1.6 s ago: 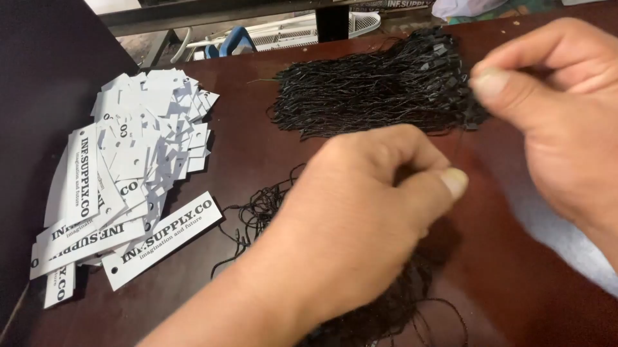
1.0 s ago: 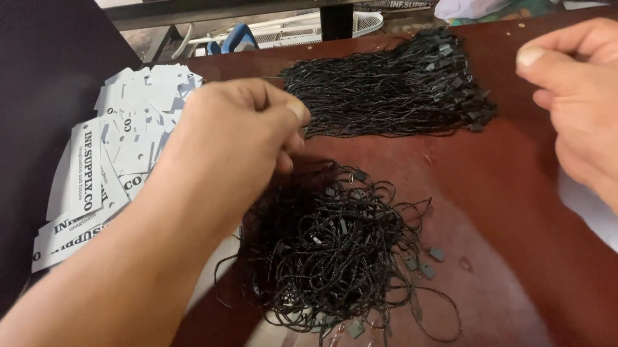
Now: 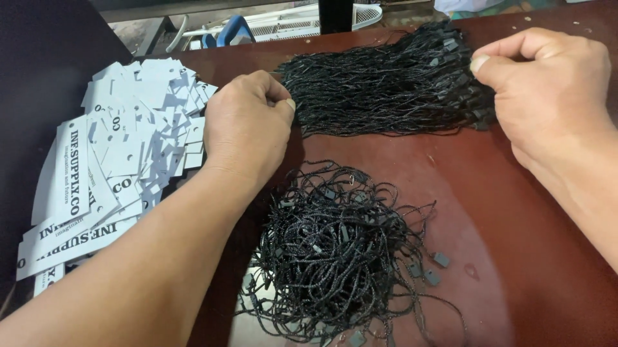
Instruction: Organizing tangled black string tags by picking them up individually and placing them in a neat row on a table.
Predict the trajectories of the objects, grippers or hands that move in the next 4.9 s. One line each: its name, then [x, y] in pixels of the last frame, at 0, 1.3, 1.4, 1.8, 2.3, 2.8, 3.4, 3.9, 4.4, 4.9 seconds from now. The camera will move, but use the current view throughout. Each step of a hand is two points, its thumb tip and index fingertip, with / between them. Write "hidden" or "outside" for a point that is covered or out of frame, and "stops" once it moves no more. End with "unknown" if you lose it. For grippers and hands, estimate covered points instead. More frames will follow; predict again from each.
black string tag: hidden hidden [398, 182] [415, 172] [430, 151] [398, 114] [385, 86] [384, 94] [383, 88] hidden
left hand: [283, 104]/[288, 110] [404, 197]/[393, 199] [388, 171]/[376, 186] [400, 180]/[377, 207] [430, 167]/[419, 206] [289, 127]/[299, 138] [280, 97]/[286, 105] [284, 107]/[289, 114] [284, 98]/[289, 105] [315, 114]/[330, 112]
right hand: [479, 65]/[476, 56] [421, 169]/[413, 165] [403, 198]/[398, 173] [443, 126]/[443, 135] [499, 87]/[502, 81] [507, 85]/[505, 80] [488, 53]/[492, 54] [482, 69]/[479, 66] [484, 64]/[479, 59] [514, 60]/[507, 47]

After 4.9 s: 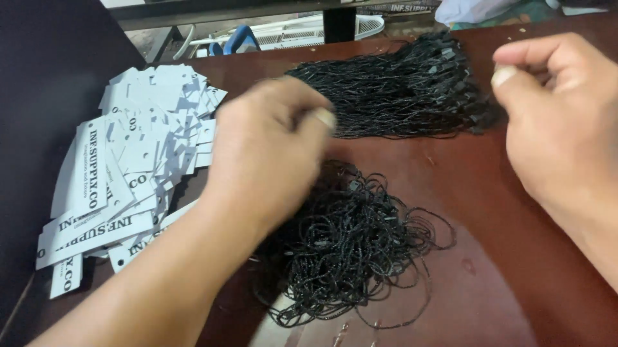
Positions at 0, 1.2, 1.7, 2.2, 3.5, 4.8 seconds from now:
black string tag: hidden [402, 190] [418, 181] [425, 183] [445, 156] [463, 122]
tangled pile of black string tags: [336, 243] [349, 244] [340, 243] [329, 245] [339, 256] [344, 259]
left hand: [319, 116]/[333, 115] [376, 181]/[388, 174] [347, 202]/[350, 211] [462, 200]/[434, 162] [366, 225]/[363, 240] [415, 133]/[424, 154]
right hand: [503, 69]/[497, 56] [413, 197]/[426, 187] [448, 162]/[455, 144] [446, 163]/[445, 149] [568, 55]/[554, 59] [527, 84]/[522, 87]

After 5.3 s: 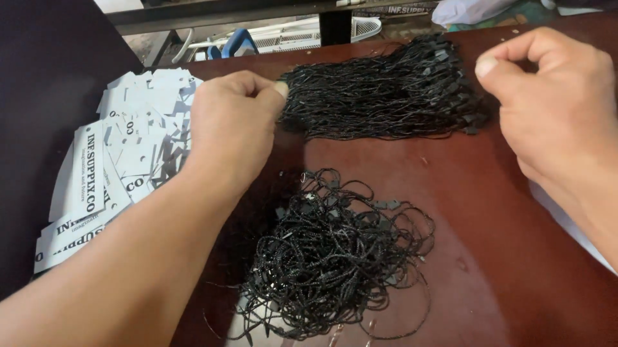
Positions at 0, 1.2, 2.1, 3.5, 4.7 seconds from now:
black string tag: hidden hidden [430, 195] [422, 138] [390, 97]
tangled pile of black string tags: [330, 255] [359, 246] stops
left hand: [280, 90]/[284, 109] [345, 164]/[335, 184] [350, 170]/[347, 181] [358, 149]/[370, 163] [290, 102]/[288, 121]
right hand: [485, 62]/[485, 64] [420, 211]/[420, 214] [442, 181]/[420, 184] [488, 118]/[493, 104] [486, 71]/[493, 71]

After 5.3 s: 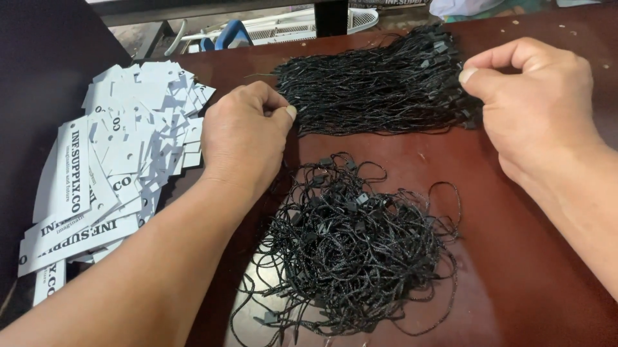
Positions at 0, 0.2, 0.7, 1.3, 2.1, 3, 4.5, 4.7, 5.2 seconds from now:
black string tag: hidden hidden hidden hidden [379, 162] [432, 161] [409, 168] [414, 171] [428, 187]
tangled pile of black string tags: [351, 248] [351, 248] [351, 248] [369, 256] [365, 251] [358, 248] [373, 261] stops
left hand: [287, 109]/[286, 121] [285, 111]/[286, 121] [341, 127]/[350, 129] [372, 205]/[376, 211] [355, 186]/[360, 176] [364, 205]/[364, 215] [369, 165]/[375, 178] [373, 178]/[385, 179] [351, 175]/[362, 165]
right hand: [468, 79]/[466, 71] [473, 78]/[471, 68] [495, 66]/[498, 55] [456, 97]/[453, 88] [395, 158]/[389, 164] [461, 129]/[454, 112] [460, 164]/[447, 156] [453, 172]/[450, 151] [470, 154]/[467, 136]

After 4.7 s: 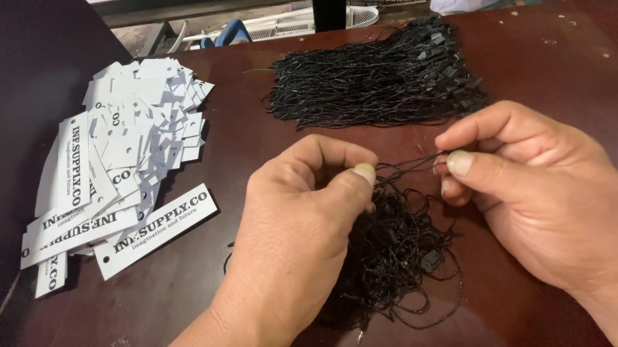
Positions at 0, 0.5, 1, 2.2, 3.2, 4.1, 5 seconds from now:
black string tag: [408, 162] [423, 179] [431, 160] [386, 87] [361, 75] [367, 89] hidden
tangled pile of black string tags: [367, 251] [366, 246] [348, 250] stops
left hand: [366, 169]/[377, 170] [344, 166]/[355, 157] [437, 182]/[381, 99] [284, 93]/[280, 110] [354, 59]/[348, 80] [276, 98]/[277, 112] [257, 104]/[265, 79]
right hand: [447, 164]/[444, 143] [464, 146]/[461, 128] [445, 144]/[449, 133] [488, 56]/[488, 56] [364, 103]/[336, 46] [461, 65]/[464, 58] [500, 73]/[491, 51]

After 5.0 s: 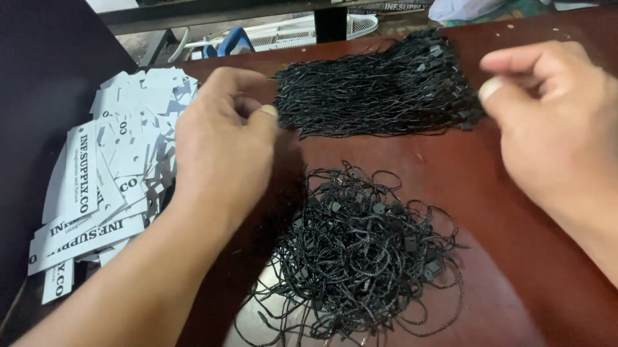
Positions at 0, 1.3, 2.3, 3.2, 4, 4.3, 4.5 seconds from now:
black string tag: hidden hidden [383, 152] [388, 147] [385, 124] [389, 121] [391, 102]
tangled pile of black string tags: [352, 253] [369, 253] [362, 251] stops
left hand: [262, 113]/[270, 89] [357, 146]/[340, 153] [370, 164]/[372, 116] [354, 150]/[357, 178] [297, 127]/[302, 159] [287, 129]/[283, 156] [288, 106]/[275, 131]
right hand: [497, 85]/[488, 64] [436, 143]/[423, 131] [416, 149]/[416, 149] [464, 126]/[437, 126] [472, 102]/[473, 100] [490, 88]/[492, 87] [491, 66]/[497, 70]

